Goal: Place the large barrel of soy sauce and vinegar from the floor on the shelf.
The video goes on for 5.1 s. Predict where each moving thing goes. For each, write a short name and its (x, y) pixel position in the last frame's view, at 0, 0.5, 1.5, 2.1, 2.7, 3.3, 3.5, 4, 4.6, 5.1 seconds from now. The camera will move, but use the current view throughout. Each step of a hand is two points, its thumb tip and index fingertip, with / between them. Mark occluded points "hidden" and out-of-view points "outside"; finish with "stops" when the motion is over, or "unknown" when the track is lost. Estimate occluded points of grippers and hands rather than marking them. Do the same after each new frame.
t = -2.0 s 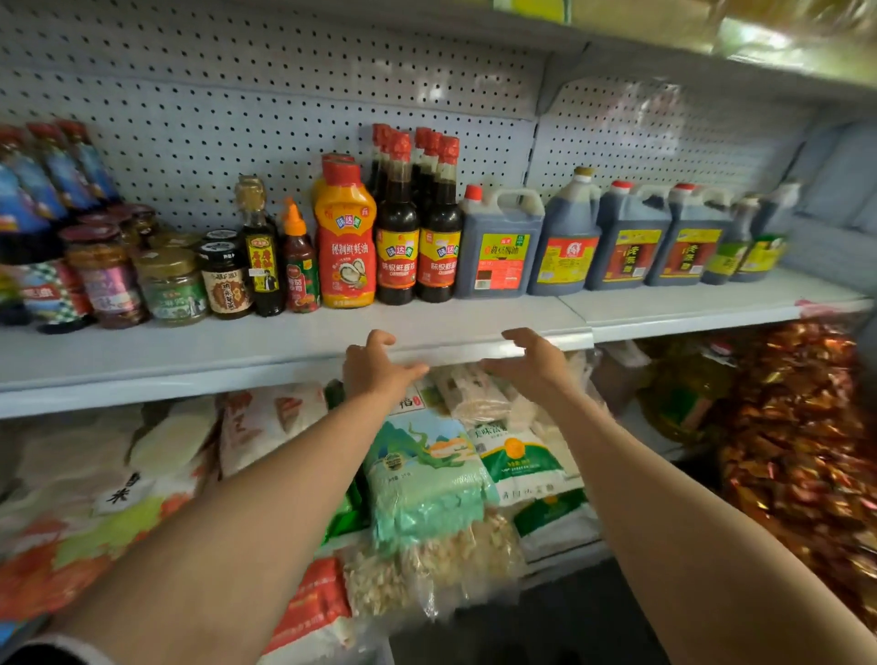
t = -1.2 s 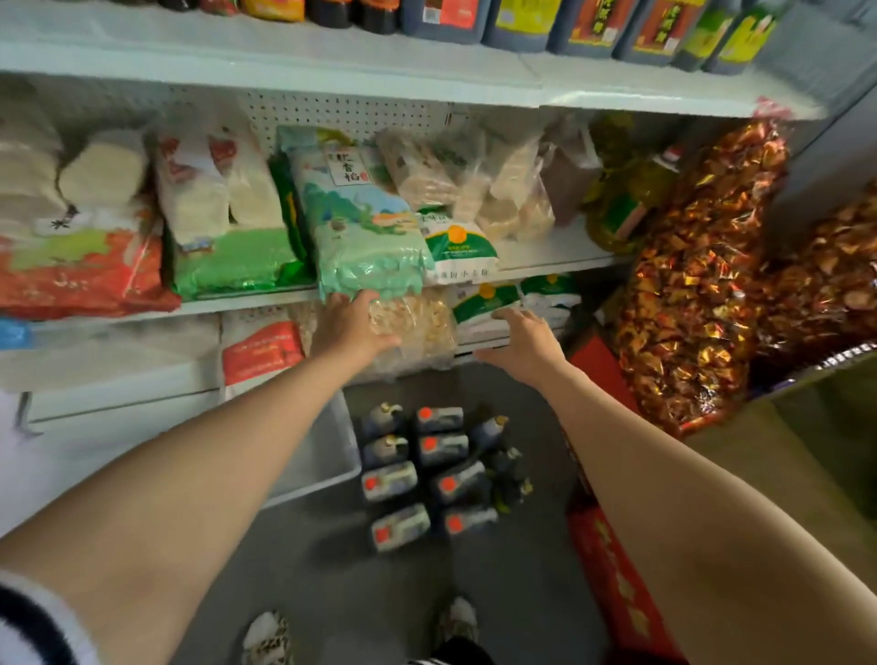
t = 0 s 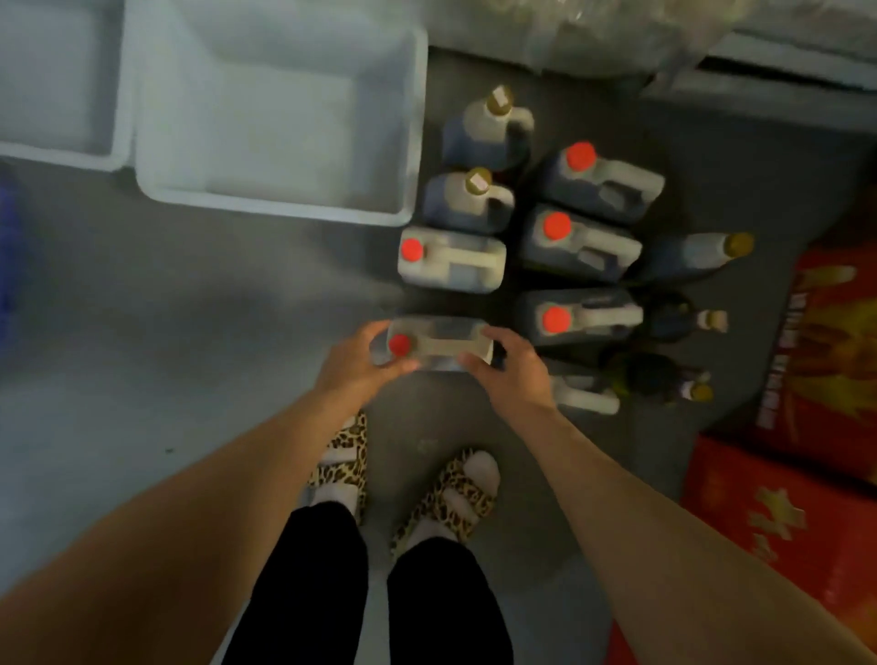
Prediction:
square red-capped soy sauce jug: (436, 344) (437, 339) (443, 313) (435, 367) hidden hidden hidden hidden hidden hidden
left hand: (419, 364)/(391, 325) (413, 360)/(398, 309) (409, 318)/(402, 290) (422, 299)/(403, 315) unknown
right hand: (461, 357)/(482, 331) (452, 346)/(468, 323) (459, 313)/(474, 304) (481, 316)/(495, 326) unknown

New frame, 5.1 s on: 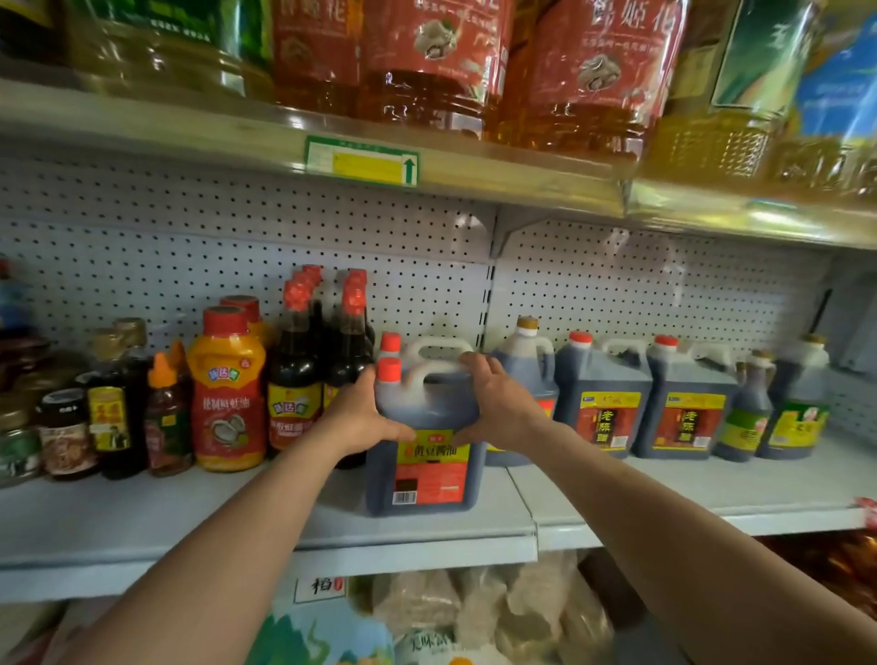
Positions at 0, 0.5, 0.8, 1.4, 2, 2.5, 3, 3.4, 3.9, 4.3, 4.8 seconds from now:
square red-capped soy sauce jug: (426, 441) (426, 426) (427, 428) (429, 390) stops
left hand: (421, 444)/(395, 378) (419, 422)/(386, 366) (411, 416)/(382, 363) outside/(263, 570) outside outside outside outside outside outside outside
right hand: (455, 445)/(463, 361) (451, 428)/(460, 348) (452, 427)/(463, 346) (427, 641)/(444, 528) outside outside outside outside outside outside outside

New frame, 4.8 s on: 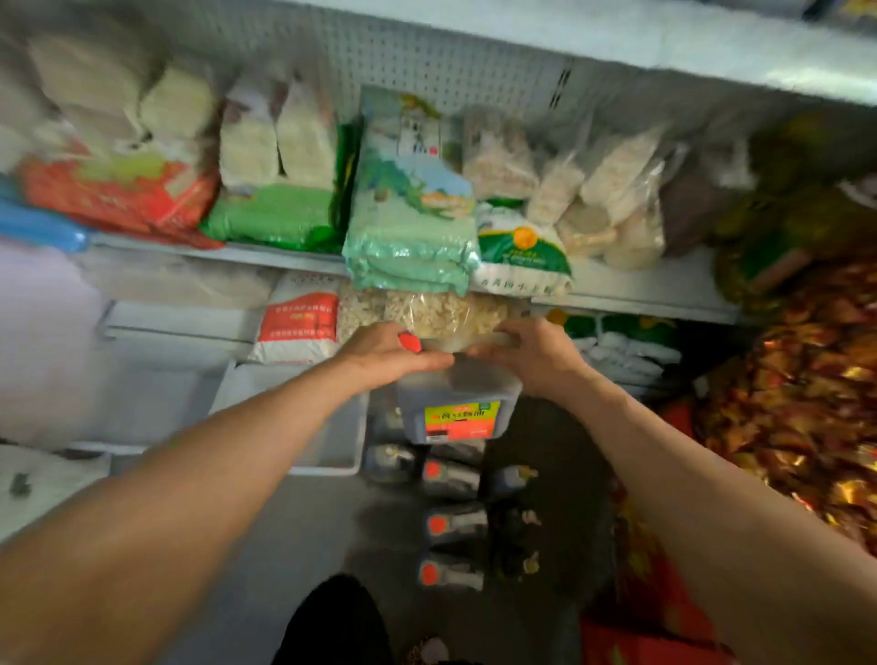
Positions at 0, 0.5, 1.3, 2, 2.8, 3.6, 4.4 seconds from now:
square red-capped soy sauce jug: (458, 394) (584, 125) outside outside outside outside outside
left hand: (458, 360)/(426, 358) outside outside outside outside outside outside
right hand: (469, 351)/(489, 349) outside outside outside outside outside outside

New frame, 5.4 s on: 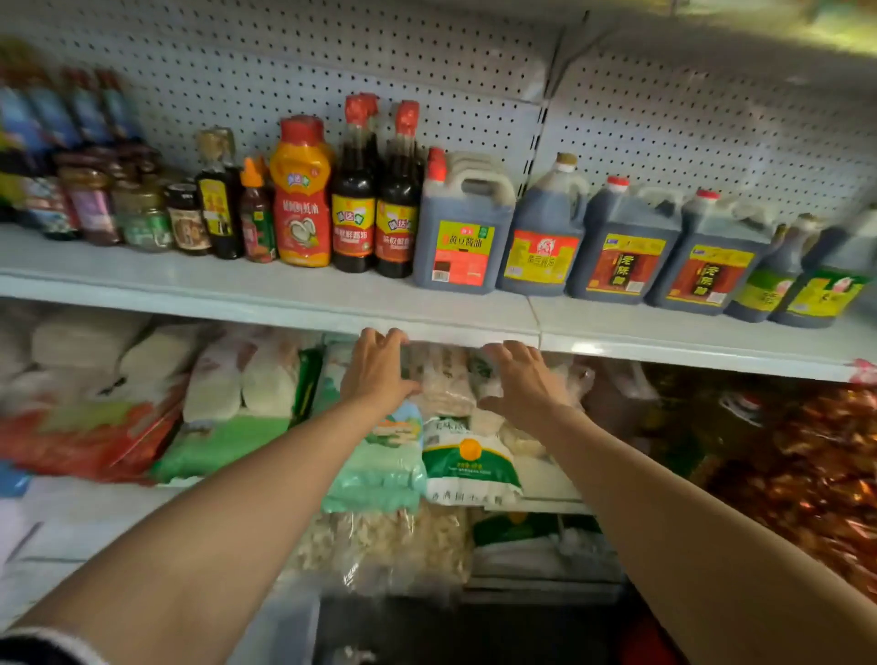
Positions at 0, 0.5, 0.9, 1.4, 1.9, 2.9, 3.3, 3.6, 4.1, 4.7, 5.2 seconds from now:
gold-capped soy sauce jug: hidden outside outside outside outside outside (390, 625) (458, 537) (562, 413) (582, 274) (559, 270)
left hand: (421, 386)/(405, 345) (382, 567)/(364, 530) outside/(323, 636) outside outside (343, 649)/(331, 650) (397, 566)/(379, 573) (470, 469)/(448, 475) (566, 415)/(553, 324) (603, 283)/(589, 205) (577, 262)/(554, 201)
right hand: (481, 401)/(488, 349) (437, 566)/(447, 512) (386, 663)/(401, 625) outside outside (350, 638)/(358, 655) (407, 561)/(419, 589) (484, 462)/(495, 496) (605, 320)/(606, 354) (626, 203)/(628, 231) (581, 270)/(600, 215)

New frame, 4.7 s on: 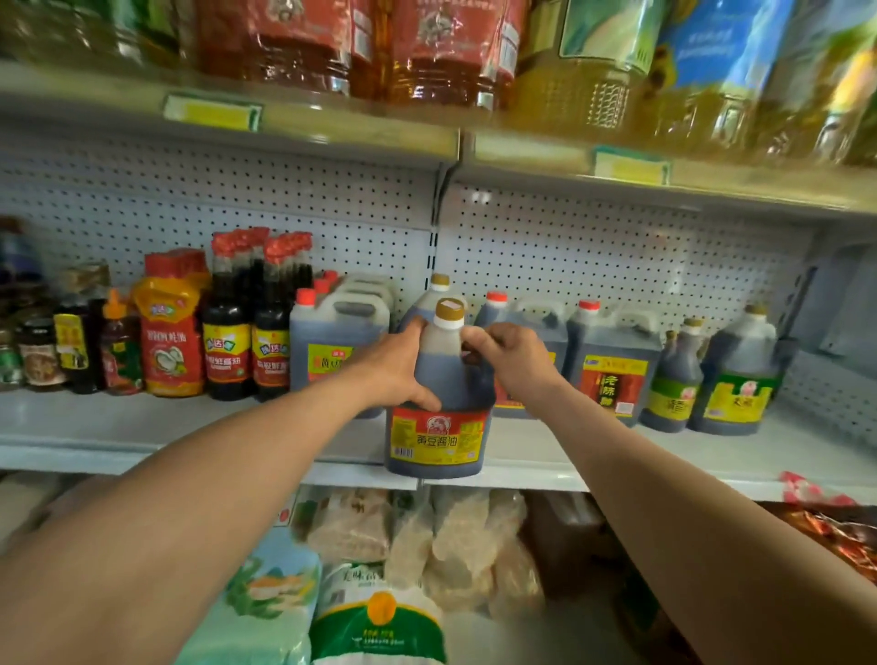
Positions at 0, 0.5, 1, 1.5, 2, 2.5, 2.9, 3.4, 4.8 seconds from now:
gold-capped soy sauce jug: (441, 402) (438, 394) (437, 377) (437, 377) (450, 365) stops
left hand: (445, 416)/(431, 331) (441, 387)/(422, 324) (440, 372)/(421, 311) (437, 365)/(416, 311) (350, 466)/(335, 408) (277, 597)/(265, 535) outside/(230, 644) outside outside
right hand: (464, 329)/(475, 356) (445, 396)/(468, 336) (438, 383)/(470, 331) (437, 377)/(470, 334) (420, 451)/(451, 402) (346, 584)/(365, 519) outside/(329, 623) outside outside

